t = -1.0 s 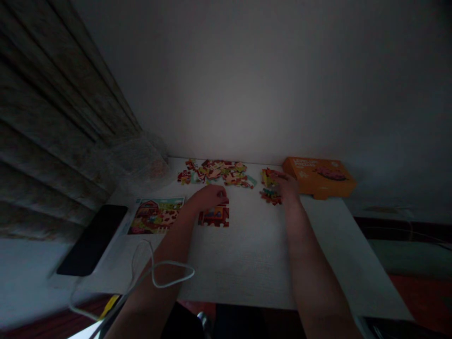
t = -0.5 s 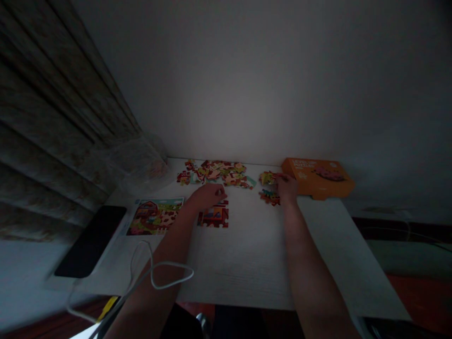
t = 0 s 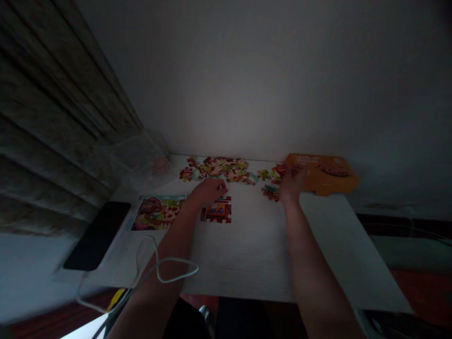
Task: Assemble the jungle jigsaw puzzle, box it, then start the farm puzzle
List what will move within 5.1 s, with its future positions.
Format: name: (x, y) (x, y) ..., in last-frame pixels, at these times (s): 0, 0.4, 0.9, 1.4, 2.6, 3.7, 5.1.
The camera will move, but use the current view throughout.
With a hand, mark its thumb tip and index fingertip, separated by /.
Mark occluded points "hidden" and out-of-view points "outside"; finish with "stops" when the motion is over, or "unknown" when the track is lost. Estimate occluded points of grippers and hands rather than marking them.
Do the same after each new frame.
red and yellow barn puzzle piece: (280, 170) (242, 193) (239, 201) stops
barn door and hat puzzle piece: (193, 162) (193, 162) (193, 162) (193, 162) (193, 162) (197, 166) (244, 184)
left hand: (226, 190)/(224, 192) (226, 192)/(224, 194) (226, 198)/(226, 195) (231, 200)/(226, 199) (226, 184)/(224, 173) (202, 170)/(199, 164) (244, 188)/(244, 182)
right hand: (285, 164)/(289, 164) (244, 194)/(244, 187) (239, 197)/(236, 197) (237, 199)/(234, 199) (262, 185)/(258, 176) (255, 183)/(254, 178) (244, 186)/(242, 179)

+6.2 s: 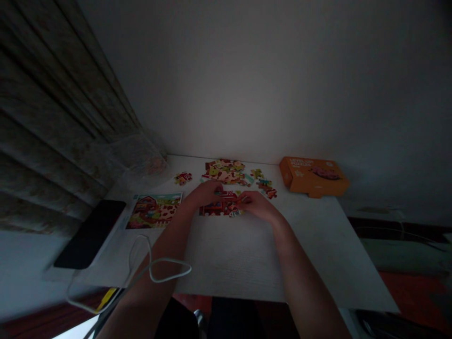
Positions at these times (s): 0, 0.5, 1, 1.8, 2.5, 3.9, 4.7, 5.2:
joined farmer puzzle pieces: (267, 188) (267, 188) (267, 188) (267, 186) (267, 184) (235, 220) stops
left hand: (223, 199)/(221, 195) (226, 200)/(221, 195) (230, 202)/(224, 193) (214, 186)/(213, 185) (226, 192)/(228, 187) (226, 205)/(224, 195) (233, 209)/(231, 199) (231, 201)/(229, 193)

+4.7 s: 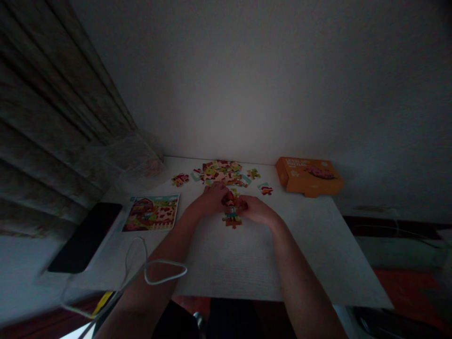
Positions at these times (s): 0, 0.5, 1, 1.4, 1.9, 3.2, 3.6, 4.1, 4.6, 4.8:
joined barn puzzle section with birds: (217, 207) (219, 208) (221, 219) stops
red and yellow barn puzzle piece: (232, 195) (232, 195) (242, 207) stops
barn door and hat puzzle piece: (232, 203) (231, 203) (242, 218) stops
joined farmer puzzle pieces: (232, 217) (232, 217) (245, 235) stops
barn roof peak puzzle piece: (266, 189) (266, 189) (268, 191) (248, 187) (230, 194) (231, 200) (227, 199) stops
left hand: (230, 210)/(229, 199) (229, 202)/(227, 193) (234, 207)/(234, 204) (228, 181)/(230, 182) (228, 191)/(229, 186) (230, 208)/(230, 197) (228, 202)/(226, 192) (228, 202)/(226, 193) (204, 180)/(200, 170) (204, 179)/(199, 170)
right hand: (238, 211)/(238, 210) (270, 189)/(272, 184) (261, 196)/(268, 188) (252, 185)/(249, 189) (237, 213)/(239, 198) (234, 213)/(239, 202) (235, 213)/(239, 201) (235, 213)/(238, 201) (240, 196)/(242, 198) (239, 194)/(241, 196)

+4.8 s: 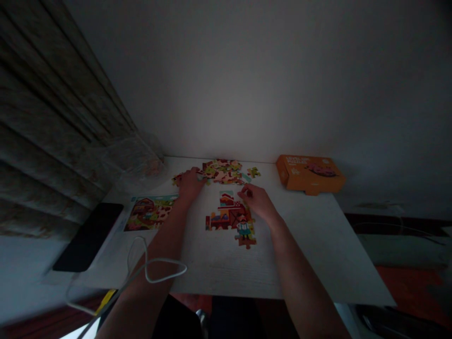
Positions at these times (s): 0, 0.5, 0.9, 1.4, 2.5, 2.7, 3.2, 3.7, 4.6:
sky and roof corner puzzle piece: (199, 175) (232, 187) (212, 195) (215, 196) hidden hidden (214, 196) stops
pale cloud puzzle piece: hidden hidden hidden hidden (249, 179) (254, 176) (259, 178) (260, 183) (254, 172)
left hand: (204, 179)/(199, 170) (235, 197)/(236, 182) (212, 190)/(215, 188) (213, 192)/(215, 193) (227, 192)/(231, 183) (226, 192)/(230, 183) (214, 186)/(218, 180) (227, 193)/(230, 182) (209, 183)/(204, 174)
right hand: (239, 193)/(241, 195) (235, 191)/(236, 183) (223, 209)/(222, 198) (222, 212)/(219, 200) (248, 181)/(248, 176) (254, 178)/(254, 175) (258, 178)/(259, 175) (265, 180)/(263, 179) (254, 186)/(250, 179)

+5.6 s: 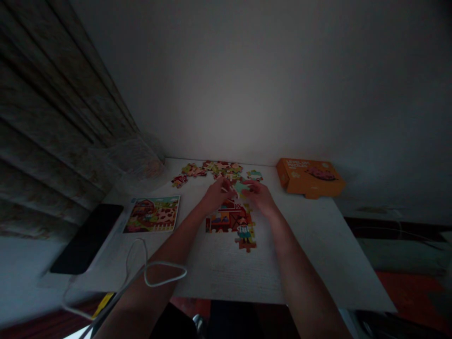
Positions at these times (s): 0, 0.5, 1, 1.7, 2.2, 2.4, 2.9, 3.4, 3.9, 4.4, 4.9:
sky and sloping roof puzzle piece: (240, 189) (239, 196) (239, 197) (238, 198) (240, 199) (240, 199) (240, 199) (240, 199) hidden hidden hidden
red barn window puzzle piece: (180, 180) (180, 180) (180, 180) (180, 180) (180, 180) (187, 180) (185, 173) (221, 177) (231, 189) (212, 204) (212, 206)
left hand: (234, 194)/(229, 190) (230, 207)/(225, 201) (230, 207)/(228, 199) (228, 198)/(230, 192) (201, 180)/(195, 169) (192, 184)/(185, 173) (190, 176)/(190, 173) (219, 182)/(215, 179) (232, 190)/(232, 187) (216, 204)/(215, 202) (214, 205)/(214, 204)
right hand: (242, 190)/(241, 186) (243, 197)/(240, 193) (241, 201)/(239, 194) (242, 199)/(240, 194) (248, 189)/(246, 188) (249, 189)/(247, 188) (249, 188)/(248, 186) (244, 184)/(244, 180) (233, 195)/(233, 190) (230, 205)/(235, 204) (229, 208)/(236, 206)

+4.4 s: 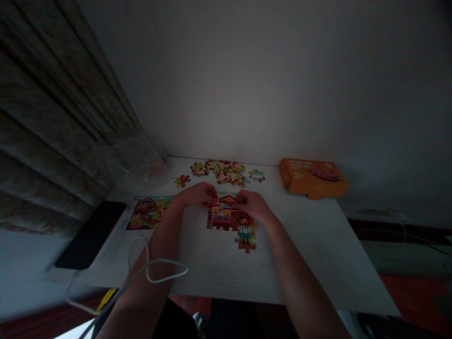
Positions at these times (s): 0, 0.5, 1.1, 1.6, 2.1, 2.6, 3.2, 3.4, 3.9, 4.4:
left hand: (218, 202)/(217, 201) (216, 204)/(216, 203) (217, 204)/(217, 198) (218, 204)/(216, 197) (239, 201)/(234, 189) unknown
right hand: (231, 204)/(237, 203) (231, 207)/(238, 205) (231, 207)/(237, 206) (232, 203)/(239, 204) (244, 185)/(253, 199) (249, 185)/(253, 198) (252, 185)/(255, 197) (252, 185)/(257, 197) (259, 177)/(262, 185) (248, 176)/(250, 185)

